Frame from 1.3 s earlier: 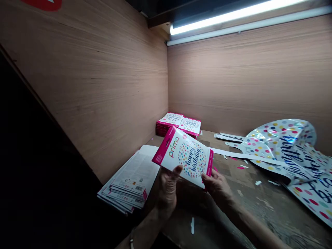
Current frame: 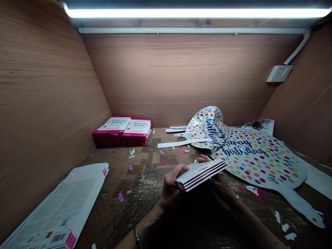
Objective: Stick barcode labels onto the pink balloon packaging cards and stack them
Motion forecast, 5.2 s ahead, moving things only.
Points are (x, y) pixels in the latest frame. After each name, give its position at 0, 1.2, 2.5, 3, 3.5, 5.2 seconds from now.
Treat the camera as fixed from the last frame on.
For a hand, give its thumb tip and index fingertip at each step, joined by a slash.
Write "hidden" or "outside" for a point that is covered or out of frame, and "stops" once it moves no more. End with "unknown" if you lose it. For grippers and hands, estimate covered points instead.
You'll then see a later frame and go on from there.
bundle of pink balloon packaging cards: (202, 174) (186, 168) (158, 174) (161, 174) (175, 196) (179, 170)
single pink balloon packaging card: (137, 127) (137, 127) (138, 129) (188, 139) (170, 171) hidden
left hand: (191, 181)/(188, 168) (174, 173)/(172, 161) (152, 166)/(152, 166) (153, 163)/(156, 164) (154, 166)/(163, 164) (174, 181)/(171, 177)
right hand: (201, 174)/(200, 156) (188, 163)/(185, 152) (146, 129)/(147, 130) (185, 115)/(184, 120) (151, 159)/(149, 161) (187, 171)/(188, 156)

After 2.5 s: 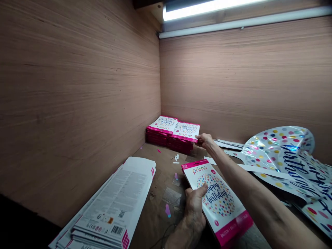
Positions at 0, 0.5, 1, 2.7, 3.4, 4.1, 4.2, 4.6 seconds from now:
bundle of pink balloon packaging cards: (215, 199) (220, 200) outside (268, 217) (184, 166) (215, 191) (217, 193) (222, 196)
single pink balloon packaging card: (186, 131) (273, 168) (255, 214) hidden hidden hidden hidden hidden
white paper strip: (249, 168) (249, 168) (249, 168) (249, 168) (254, 172) (299, 176) (302, 177) (300, 197)
left hand: (208, 184)/(206, 182) (209, 180)/(211, 182) (224, 193)/(228, 190) (273, 241)/(257, 225) (186, 167)/(181, 163) (210, 183)/(208, 180) (212, 184)/(210, 181) (219, 191)/(215, 185)
right hand: (195, 133)/(195, 134) (275, 131)/(266, 137) (213, 176)/(211, 179) (283, 225)/(275, 197) (221, 159)/(223, 158) (235, 169)/(239, 173) (236, 173)/(242, 178) (232, 184)/(238, 190)

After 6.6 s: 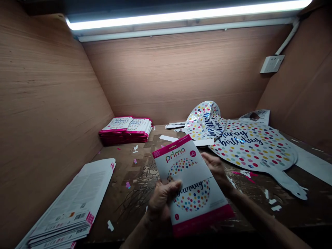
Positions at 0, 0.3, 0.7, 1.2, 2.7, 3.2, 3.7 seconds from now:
bundle of pink balloon packaging cards: (191, 185) (190, 187) (200, 172) (217, 174) (202, 190) stops
white paper strip: (193, 173) (194, 181) (200, 171) (214, 168) (197, 179) (197, 179) (197, 181)
left hand: (183, 184)/(180, 170) (183, 184)/(182, 174) (179, 168)/(179, 163) unknown

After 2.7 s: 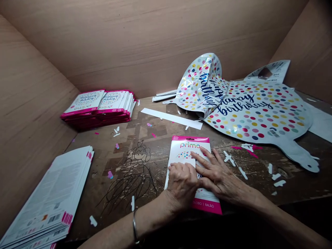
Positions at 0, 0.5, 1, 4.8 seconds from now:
left hand: (189, 172)/(188, 174) (184, 186)/(188, 173) (187, 197)/(187, 175) unknown
right hand: (199, 179)/(189, 168) (197, 181)/(190, 169) (197, 183)/(192, 172) outside

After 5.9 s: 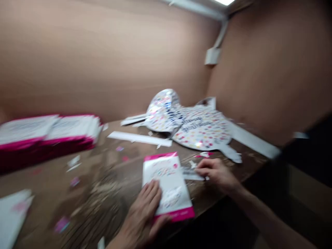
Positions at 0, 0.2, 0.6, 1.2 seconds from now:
white barcode label: (192, 174) (179, 177) (168, 185) (167, 185)
right hand: (194, 173)/(194, 176) (183, 173)/(187, 175) (171, 180)/(175, 182) (170, 181)/(172, 185)

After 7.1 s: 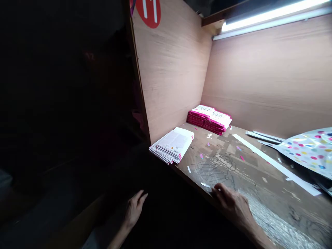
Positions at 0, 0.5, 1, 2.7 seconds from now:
right hand: (214, 189)/(216, 194) (194, 160)/(196, 149) (175, 154)/(177, 145) unknown

